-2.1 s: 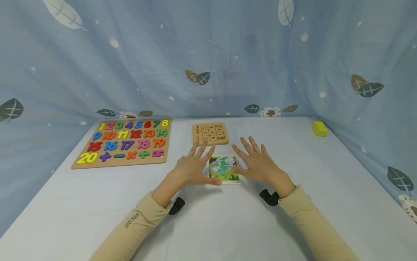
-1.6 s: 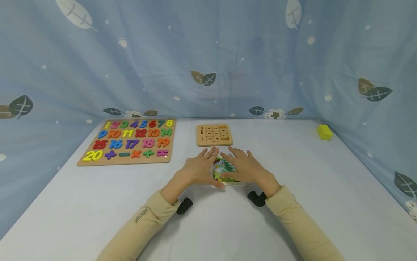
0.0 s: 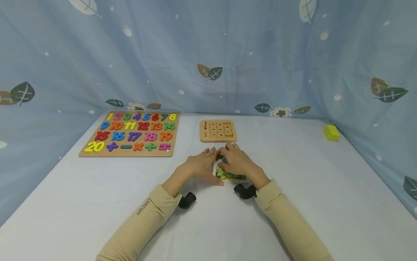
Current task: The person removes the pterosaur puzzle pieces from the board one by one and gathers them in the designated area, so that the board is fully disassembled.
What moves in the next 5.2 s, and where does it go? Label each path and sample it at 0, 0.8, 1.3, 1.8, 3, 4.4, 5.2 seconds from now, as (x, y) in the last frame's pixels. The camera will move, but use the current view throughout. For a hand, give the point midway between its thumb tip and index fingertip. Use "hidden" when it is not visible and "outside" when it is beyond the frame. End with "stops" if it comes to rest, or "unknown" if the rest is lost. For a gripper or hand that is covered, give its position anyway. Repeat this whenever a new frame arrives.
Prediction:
puzzle piece with brown and green corner: (220, 157) (223, 156) (222, 157) (225, 156) (250, 151) (258, 156) (258, 158)
right hand: (216, 161) (216, 160) (214, 159) (219, 158) (247, 152) (256, 161) (258, 158)

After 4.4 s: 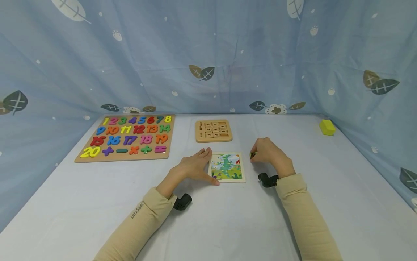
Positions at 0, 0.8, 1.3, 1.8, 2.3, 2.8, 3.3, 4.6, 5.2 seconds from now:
right hand: (251, 159) (253, 156) (247, 152) (237, 151) (225, 153) (221, 156) stops

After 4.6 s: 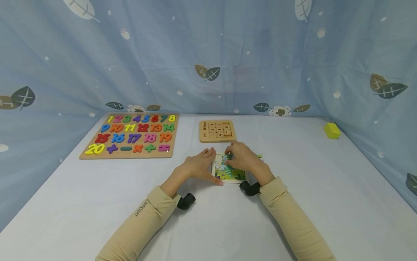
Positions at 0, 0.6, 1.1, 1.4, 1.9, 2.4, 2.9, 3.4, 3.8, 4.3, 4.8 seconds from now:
puzzle piece with teal pterosaur head: (230, 156) (231, 155) (235, 153) (237, 152) (243, 150) (248, 149) (255, 148) (262, 148) (267, 147) (272, 148) (276, 151)
right hand: (223, 160) (225, 158) (229, 155) (231, 154) (238, 152) (243, 151) (251, 150) (257, 150) (262, 150) (267, 151) (273, 154)

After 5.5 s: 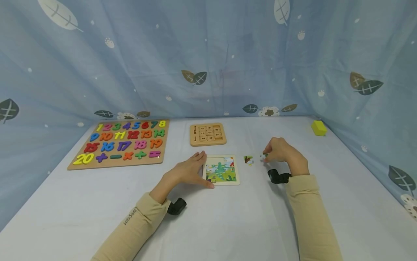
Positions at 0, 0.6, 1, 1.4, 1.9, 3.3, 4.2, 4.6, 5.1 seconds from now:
right hand: (264, 159) (264, 161) (264, 161) (264, 161) (262, 155) (228, 162) (227, 166) stops

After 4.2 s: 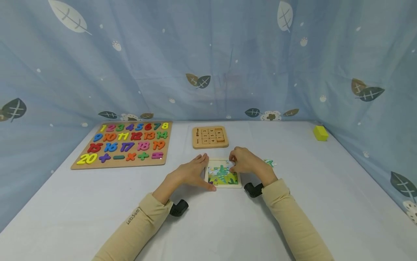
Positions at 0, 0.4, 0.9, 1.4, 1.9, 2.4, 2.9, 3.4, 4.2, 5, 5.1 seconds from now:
pale puzzle piece with red corner: (232, 164) (230, 163) (231, 162) (232, 161) (234, 160) (243, 157) (252, 155) (261, 155) (272, 156) (279, 159) (279, 160)
right hand: (229, 168) (227, 167) (227, 166) (228, 165) (231, 163) (240, 160) (249, 158) (258, 157) (269, 159) (276, 161) (277, 162)

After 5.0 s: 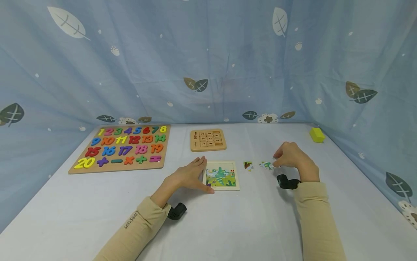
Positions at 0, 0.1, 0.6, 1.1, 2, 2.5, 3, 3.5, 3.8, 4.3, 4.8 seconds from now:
pale puzzle piece with red corner: (276, 161) (276, 162) (278, 165) (280, 167) stops
right hand: (274, 163) (274, 164) (277, 165) (278, 167) (278, 171) (271, 160) (252, 159) (231, 164) (218, 170) (209, 175) (206, 177)

